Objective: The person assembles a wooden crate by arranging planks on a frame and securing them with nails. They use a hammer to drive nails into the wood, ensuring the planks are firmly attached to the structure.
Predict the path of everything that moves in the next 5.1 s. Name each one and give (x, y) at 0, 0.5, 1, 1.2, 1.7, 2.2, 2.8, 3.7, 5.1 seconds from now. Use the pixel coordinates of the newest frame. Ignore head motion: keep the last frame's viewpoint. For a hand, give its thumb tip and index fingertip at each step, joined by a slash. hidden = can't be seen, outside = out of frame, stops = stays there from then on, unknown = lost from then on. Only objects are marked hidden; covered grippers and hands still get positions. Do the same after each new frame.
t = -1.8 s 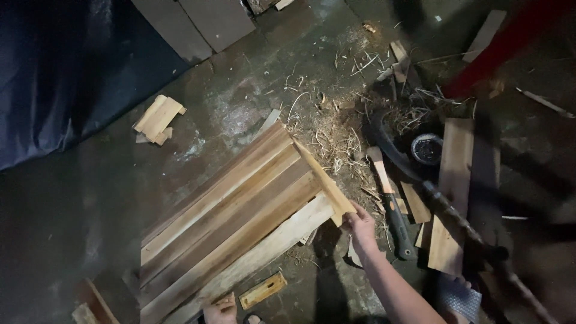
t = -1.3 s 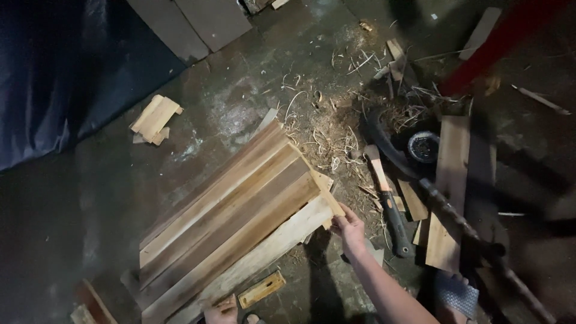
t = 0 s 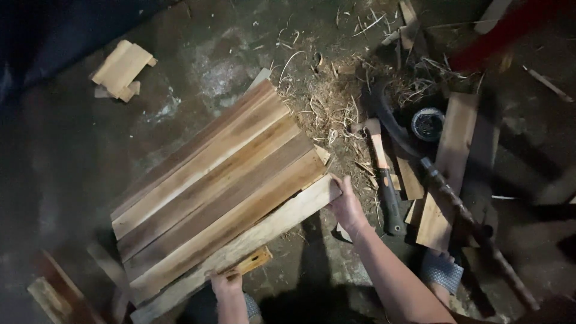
left hand: (210, 267)/(218, 257) (219, 264)/(223, 267) (283, 215)/(262, 185) (294, 220)/(273, 181) (294, 219)/(276, 185) (296, 219)/(277, 184) (295, 219)/(276, 179) (294, 215)/(274, 180) (300, 218)/(277, 184)
right hand: (348, 175)/(326, 173) (322, 176)/(327, 162) (319, 178)/(324, 167) (323, 180)/(328, 168) (324, 175)/(328, 166) (329, 176)/(335, 170) (308, 165)/(315, 144) (305, 161)/(312, 141) (315, 152)/(326, 159)

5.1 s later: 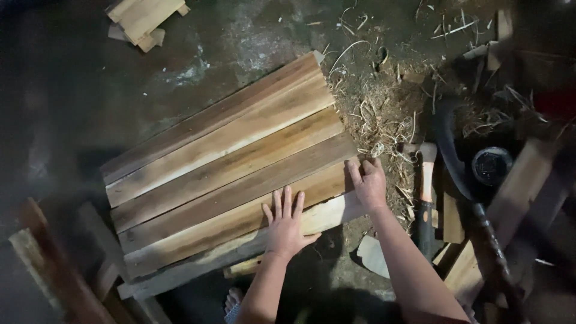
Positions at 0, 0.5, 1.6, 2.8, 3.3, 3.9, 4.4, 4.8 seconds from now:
pale wooden plank: (248, 247) (244, 249) (256, 244) (253, 245) (261, 241) (260, 241) (260, 238) (254, 240)
right hand: (349, 165)/(359, 175) (381, 176)/(383, 178) (369, 176)/(367, 176) (336, 158)/(350, 140) (314, 88)/(318, 90) (312, 92)/(316, 93) (344, 128)/(348, 110) (382, 190)/(377, 189)

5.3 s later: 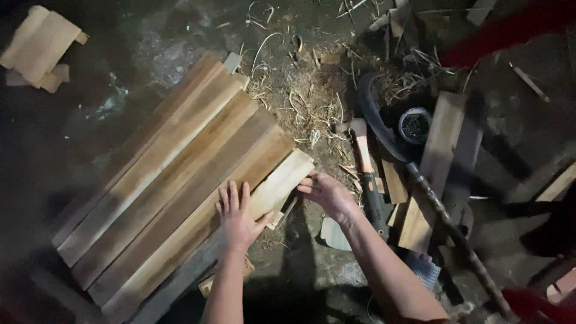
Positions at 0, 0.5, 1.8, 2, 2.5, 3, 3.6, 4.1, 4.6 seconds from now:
left hand: (273, 216)/(246, 184) (272, 216)/(245, 183) (299, 193)/(276, 160) (298, 192)/(278, 159) (298, 191)/(279, 159) (300, 191)/(278, 159) (297, 195)/(272, 160) stops
right hand: (319, 174)/(308, 175) (305, 169)/(300, 172) (286, 158)/(290, 135) (296, 150)/(294, 132) (302, 141)/(300, 135) (273, 129)/(283, 136) (277, 130)/(288, 140) stops

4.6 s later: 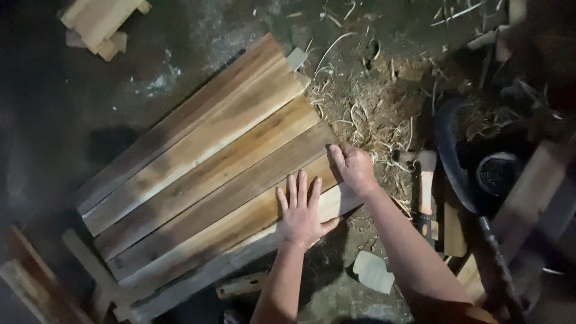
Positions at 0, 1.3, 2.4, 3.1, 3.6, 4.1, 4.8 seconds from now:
pale wooden plank: (248, 250) (239, 253) (239, 253) (236, 257) (248, 251) (267, 243) (273, 236)
right hand: (333, 146)/(340, 158) (361, 171)/(351, 158) (352, 213)/(323, 169) (354, 196)/(328, 169) (373, 237)/(379, 199) (397, 256)/(405, 237) (509, 170)/(511, 169)

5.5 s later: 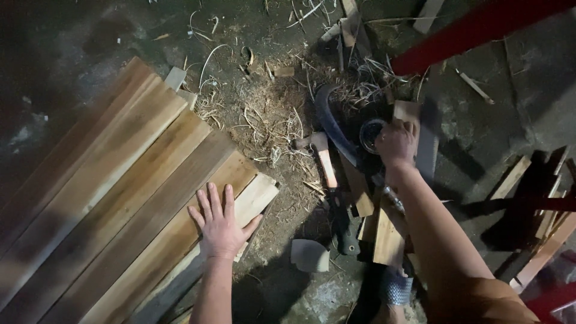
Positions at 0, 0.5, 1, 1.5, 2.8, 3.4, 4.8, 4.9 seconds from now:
pale wooden plank: (193, 264) (193, 264) (193, 265) (193, 266) (174, 282) (163, 294) stops
small metal nail: hidden hidden hidden (368, 159) (274, 201) (255, 197) (262, 194) (262, 193)
right hand: (379, 135)/(385, 135) (378, 133)/(383, 134) (379, 133)/(386, 131) (373, 156)/(373, 143) (274, 205)/(275, 200) (255, 201)/(255, 199) (263, 199)/(259, 194) (264, 198)/(261, 192)

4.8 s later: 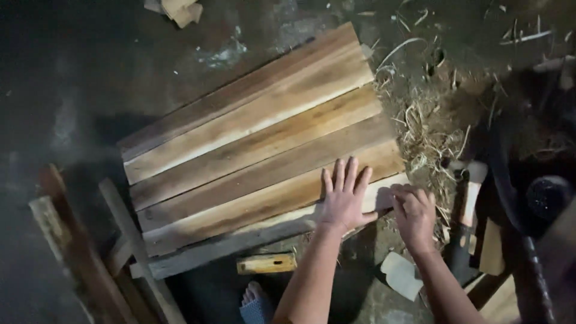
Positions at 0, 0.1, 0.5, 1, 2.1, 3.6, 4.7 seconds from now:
small metal nail: (393, 193) (392, 192) (392, 190) (388, 193) (385, 188) stops
left hand: (375, 217)/(370, 167) (375, 216)/(370, 167) (378, 214)/(370, 167) (374, 214)/(366, 167) (370, 213)/(365, 166) (388, 191)/(385, 190) (384, 190)/(382, 188)
right hand: (391, 197)/(391, 190) (390, 197)/(392, 190) (395, 193)/(394, 190) (385, 197)/(387, 193) (389, 195)/(387, 191) (442, 227)/(447, 213) (396, 212)/(403, 165)

